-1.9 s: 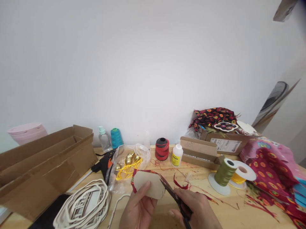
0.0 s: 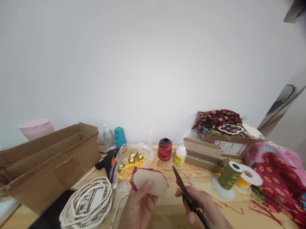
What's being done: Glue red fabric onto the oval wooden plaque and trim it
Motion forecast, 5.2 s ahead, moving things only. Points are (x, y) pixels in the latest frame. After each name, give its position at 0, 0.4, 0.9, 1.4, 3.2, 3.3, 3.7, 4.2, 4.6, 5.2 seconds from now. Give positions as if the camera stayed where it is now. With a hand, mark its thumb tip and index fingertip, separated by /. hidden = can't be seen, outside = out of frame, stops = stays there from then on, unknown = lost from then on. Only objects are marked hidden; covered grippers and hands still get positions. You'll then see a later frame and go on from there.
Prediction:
oval wooden plaque with red patterned fabric: (149, 181) (149, 181) (149, 181) (149, 180) (181, 204) (180, 205) (174, 208) (168, 203) stops
black scissors: (187, 198) (189, 200) (186, 204) (186, 204) (202, 192) (205, 193) (197, 195) (199, 202) (200, 204) (200, 204)
right hand: (189, 215)/(178, 194) (179, 202)/(179, 192) (177, 207)/(180, 200) (179, 207)/(180, 200) (188, 195)/(184, 183) (187, 192)/(185, 181) (183, 190)/(181, 182) (196, 206)/(192, 196) (197, 205)/(195, 201) (198, 205)/(197, 203)

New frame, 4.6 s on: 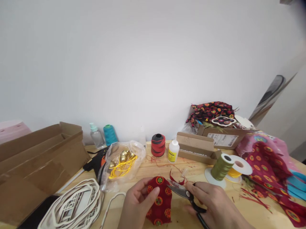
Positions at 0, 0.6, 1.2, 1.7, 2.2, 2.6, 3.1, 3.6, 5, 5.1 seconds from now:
oval wooden plaque with red patterned fabric: (159, 201) (160, 201) (160, 202) (160, 202) (161, 203) (162, 204) (161, 203) (160, 202) (161, 212) (162, 212)
black scissors: (192, 198) (192, 199) (192, 198) (199, 195) (189, 199) (189, 200) (189, 200) (202, 194) (198, 207) (198, 207)
left hand: (162, 186)/(160, 180) (162, 186)/(161, 180) (162, 187)/(161, 181) (162, 186)/(160, 181) (163, 187)/(162, 181) (163, 187)/(162, 181) (164, 187)/(162, 181) (164, 187)/(161, 182) (165, 201)/(171, 200) (166, 201)/(172, 201)
right hand: (189, 201)/(187, 196) (190, 200)/(189, 198) (189, 198)/(188, 193) (188, 201)/(189, 197) (184, 204)/(182, 190) (186, 203)/(182, 191) (184, 202)/(182, 193) (191, 187)/(191, 191) (192, 212)/(189, 197) (193, 212)/(189, 196)

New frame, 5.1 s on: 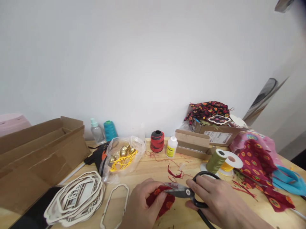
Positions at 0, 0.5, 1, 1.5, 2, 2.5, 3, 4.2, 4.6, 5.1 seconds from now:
oval wooden plaque with red patterned fabric: (161, 200) (160, 203) (161, 204) (160, 194) (163, 184) (152, 181) (148, 179) (153, 183) stops
black scissors: (194, 195) (194, 197) (194, 194) (186, 188) (187, 185) (184, 185) (189, 183) (183, 187) (184, 186) (187, 186)
left hand: (165, 190)/(170, 190) (166, 191)/(169, 190) (165, 190)/(168, 191) (165, 190)/(174, 192) (164, 185)/(148, 159) (158, 179)/(153, 174) (156, 173)/(151, 169) (161, 177)/(158, 172) (161, 178)/(158, 174) (161, 178)/(157, 174)
right hand: (189, 200)/(186, 186) (188, 200)/(187, 188) (189, 195)/(189, 190) (175, 174)/(172, 185) (176, 182)/(171, 176) (178, 176)/(170, 179) (186, 192)/(180, 167) (178, 190)/(176, 173) (179, 188)/(177, 174) (178, 203)/(176, 173)

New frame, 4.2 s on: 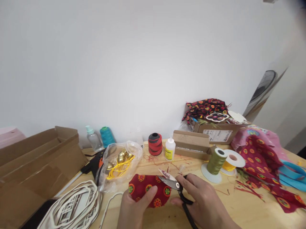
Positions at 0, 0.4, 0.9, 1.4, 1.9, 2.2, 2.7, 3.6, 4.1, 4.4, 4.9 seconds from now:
oval wooden plaque with red patterned fabric: (149, 190) (149, 190) (149, 190) (148, 190) (149, 191) (148, 191) (163, 209) (146, 185) (142, 184) stops
black scissors: (182, 192) (183, 191) (186, 191) (186, 193) (187, 192) (198, 187) (190, 190) (187, 189) (180, 201) (179, 201) (177, 202)
left hand: (157, 183)/(154, 177) (157, 185)/(155, 180) (157, 185)/(153, 180) (157, 186)/(154, 179) (158, 187)/(155, 182) (158, 188)/(157, 185) (171, 207)/(168, 192) (150, 180)/(145, 167) (149, 181)/(145, 175) (148, 179)/(145, 177) (146, 176)/(144, 169)
right hand: (177, 195)/(174, 178) (177, 194)/(176, 179) (176, 210)/(173, 177) (178, 209)/(175, 182) (180, 197)/(179, 185) (182, 182)/(182, 183) (176, 184)/(174, 178) (189, 188)/(171, 176) (170, 209)/(169, 194) (171, 206)/(173, 202) (167, 209)/(169, 200)

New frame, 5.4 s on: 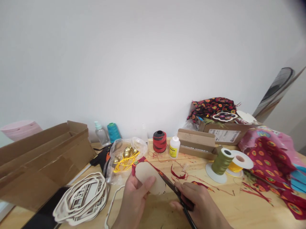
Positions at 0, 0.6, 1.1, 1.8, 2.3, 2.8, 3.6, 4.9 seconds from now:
oval wooden plaque with red patterned fabric: (149, 177) (149, 178) (149, 177) (153, 181) (155, 183) (155, 183) (155, 185) (160, 187)
left hand: (154, 173)/(150, 160) (156, 174)/(151, 160) (155, 174)/(150, 158) (160, 179)/(156, 164) (161, 180)/(157, 165) (160, 179)/(156, 167) (160, 179)/(160, 171) (166, 182)/(163, 172)
right hand: (171, 200)/(177, 201) (174, 197)/(178, 201) (171, 206)/(176, 201) (169, 207)/(175, 202) (170, 205)/(178, 205) (169, 208)/(176, 201) (171, 227)/(176, 204) (169, 205)/(177, 205)

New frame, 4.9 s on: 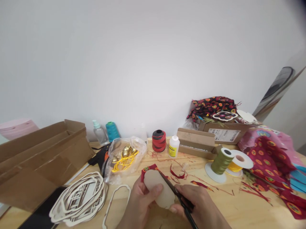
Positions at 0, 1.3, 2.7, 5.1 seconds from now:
oval wooden plaque with red patterned fabric: (159, 188) (151, 187) (149, 183) (153, 189)
left hand: (165, 183)/(162, 172) (154, 172)/(154, 167) (151, 174)/(149, 165) (158, 175)/(153, 171)

